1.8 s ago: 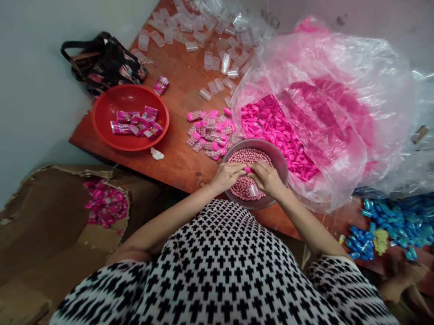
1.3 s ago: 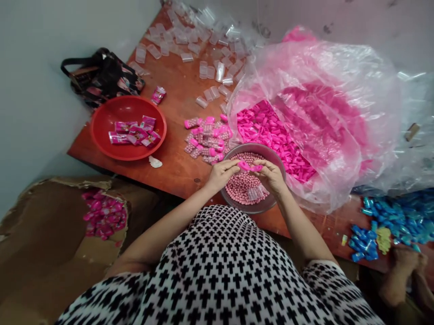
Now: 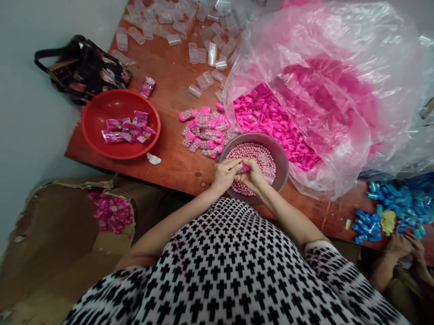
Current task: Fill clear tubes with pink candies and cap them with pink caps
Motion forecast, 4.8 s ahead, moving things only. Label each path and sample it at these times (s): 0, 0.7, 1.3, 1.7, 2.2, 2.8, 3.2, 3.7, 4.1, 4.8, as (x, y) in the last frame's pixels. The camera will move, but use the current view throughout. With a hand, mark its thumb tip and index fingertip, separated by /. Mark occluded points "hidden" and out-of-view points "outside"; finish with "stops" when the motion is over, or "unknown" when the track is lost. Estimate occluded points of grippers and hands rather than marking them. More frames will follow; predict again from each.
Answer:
clear plastic tube: (240, 168) (204, 121) (197, 102) stops
pink cap: (245, 167) (206, 111) (191, 105) stops
clear plastic tube: hidden (264, 160) (256, 156) (238, 169) (246, 163) (237, 156) (232, 149) (247, 140) (251, 154) (245, 159)
pink cap: hidden hidden hidden hidden hidden hidden (265, 119) (256, 141) (259, 153) (252, 158)
left hand: (241, 164)/(244, 161) (214, 132)/(212, 124) (236, 164)/(239, 158) (226, 163)/(229, 155) (245, 166)/(246, 159) (239, 157)/(239, 155) (234, 148)/(235, 149) (248, 138)/(246, 137) (252, 155)/(251, 153) (246, 159)/(250, 157)
right hand: (242, 158)/(240, 162) (261, 161)/(266, 157) (254, 158)/(252, 155) (237, 174)/(233, 165) (247, 169)/(246, 157) (253, 151)/(252, 147) (264, 117)/(266, 115) (257, 137)/(255, 142) (259, 157)/(256, 149) (252, 163)/(252, 162)

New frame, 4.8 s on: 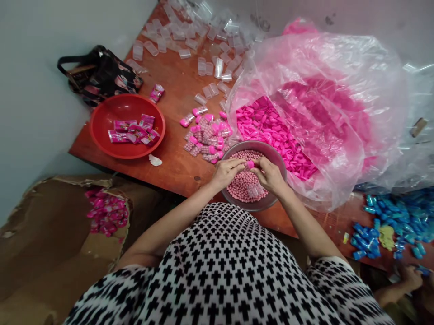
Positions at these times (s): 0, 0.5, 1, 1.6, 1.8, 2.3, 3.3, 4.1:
clear plastic tube: (243, 165) (243, 168) (238, 161) (234, 169) (229, 173) (216, 134) hidden hidden
pink cap: (250, 164) (249, 167) (249, 161) (241, 166) (234, 171) hidden hidden hidden
clear plastic tube: hidden hidden hidden hidden hidden (263, 179) (253, 165) (244, 173)
left hand: (245, 165)/(248, 163) (245, 167)/(250, 165) (242, 162)/(244, 157) (236, 169)/(242, 165) (231, 172)/(235, 169) (224, 147)/(223, 137) (237, 166)/(237, 167) (244, 173)/(245, 167)
right hand: (250, 169)/(250, 168) (251, 171)/(250, 169) (260, 170)/(255, 158) (241, 166)/(238, 169) (235, 167)/(229, 171) (267, 178)/(264, 177) (251, 165)/(250, 164) (248, 176)/(246, 169)

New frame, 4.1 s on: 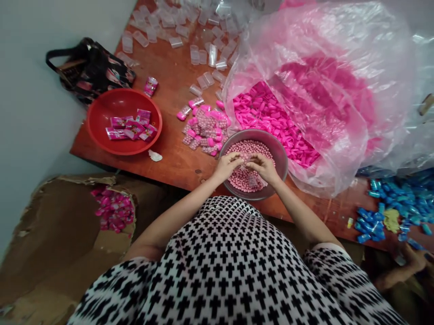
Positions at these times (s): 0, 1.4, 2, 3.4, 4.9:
clear plastic tube: (244, 162) (224, 140) (222, 139) (242, 158) hidden
pink cap: hidden (237, 116) (247, 111) (251, 159) hidden
left hand: (244, 161)/(245, 156) (225, 143)/(228, 141) (223, 142)/(224, 139) (243, 158)/(246, 155) (223, 160)/(224, 153)
right hand: (247, 164)/(246, 158) (237, 120)/(239, 116) (242, 114)/(243, 110) (256, 159)/(250, 155) (243, 165)/(242, 165)

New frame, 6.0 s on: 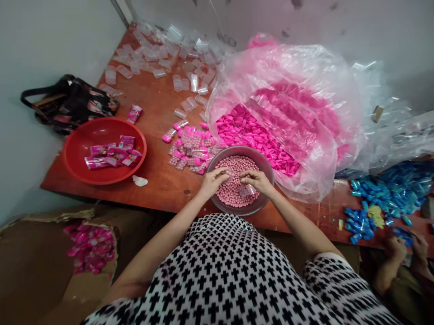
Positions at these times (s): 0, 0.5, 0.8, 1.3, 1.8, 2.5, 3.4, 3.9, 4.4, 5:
clear plastic tube: (227, 174) (220, 168) (218, 163) (229, 155) (236, 163) (231, 167) (228, 173) (207, 147) hidden hidden
pink cap: hidden (243, 132) (243, 128) (239, 155) (244, 164) (236, 166) (234, 172) (215, 145) hidden hidden
clear plastic tube: hidden hidden hidden hidden hidden hidden hidden (244, 189) (245, 189) (233, 176)
left hand: (230, 176)/(232, 170) (222, 168)/(224, 166) (220, 162)/(222, 161) (229, 153)/(231, 153) (236, 164)/(238, 161) (233, 168)/(236, 165) (229, 173)/(233, 169) (210, 149)/(211, 144) (230, 181)/(231, 173) (235, 176)/(234, 176)
right hand: (240, 180)/(238, 177) (243, 130)/(245, 131) (241, 129)/(244, 129) (236, 159)/(239, 152) (241, 168)/(241, 162) (238, 171)/(235, 165) (235, 171)/(227, 170) (236, 165)/(231, 165) (243, 194)/(245, 186) (236, 181)/(238, 168)

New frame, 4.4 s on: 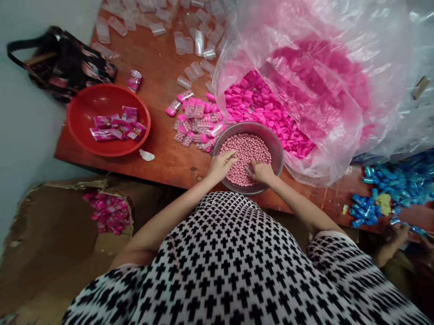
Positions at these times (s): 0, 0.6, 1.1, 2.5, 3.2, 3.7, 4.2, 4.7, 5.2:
clear plastic tube: (251, 170) (242, 153) (229, 160) (238, 152) (241, 147) (225, 137) (219, 135) (230, 131) (241, 148)
pink cap: hidden hidden hidden hidden hidden hidden (231, 108) (241, 122) (248, 149)
left hand: (237, 159)/(238, 151) (243, 154)/(242, 154) (221, 149)/(221, 148) (237, 154)/(240, 150) (238, 150)/(241, 146) (227, 144)/(229, 142) (222, 140)/(225, 139) (230, 136)/(233, 132) (243, 150)/(247, 148)
right hand: (248, 174)/(251, 166) (243, 159)/(246, 146) (233, 165)/(232, 165) (241, 158)/(241, 154) (244, 153)/(241, 149) (241, 127)/(242, 128) (233, 108)/(233, 111) (243, 121)/(241, 121) (249, 153)/(249, 152)

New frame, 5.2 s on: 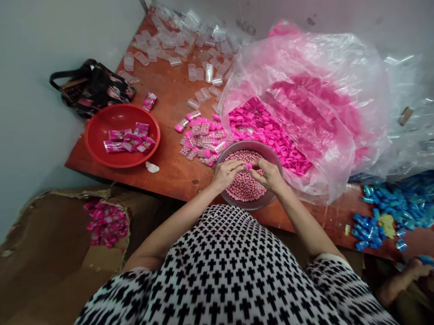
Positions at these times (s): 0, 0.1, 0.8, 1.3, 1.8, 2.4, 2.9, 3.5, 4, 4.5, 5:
clear plastic tube: (243, 166) (243, 168) (235, 160) (235, 168) (216, 135) hidden hidden hidden hidden hidden hidden
pink cap: (249, 166) (249, 168) (246, 159) (240, 166) (223, 133) hidden hidden hidden hidden hidden hidden
clear plastic tube: (260, 183) (260, 183) (260, 183) (260, 183) (260, 183) (251, 172) (237, 175) (246, 170) (234, 160) (225, 150) (236, 157)
pink cap: hidden hidden hidden hidden hidden hidden hidden hidden hidden (240, 124) (242, 155)
left hand: (244, 167)/(248, 165) (246, 169)/(250, 167) (237, 161)/(239, 156) (236, 167)/(240, 163) (218, 141)/(217, 132) (233, 170)/(233, 164) (234, 175)/(235, 165) (242, 172)/(246, 167) (233, 162)/(235, 159) (227, 153)/(229, 149) (237, 158)/(241, 154)
right hand: (250, 170)/(250, 169) (251, 172)/(252, 173) (257, 167)/(252, 161) (242, 166)/(237, 167) (257, 171)/(257, 167) (251, 174)/(249, 172) (239, 182)/(237, 170) (246, 177)/(244, 172) (246, 138)/(245, 138) (243, 122)/(242, 123) (244, 159)/(238, 152)

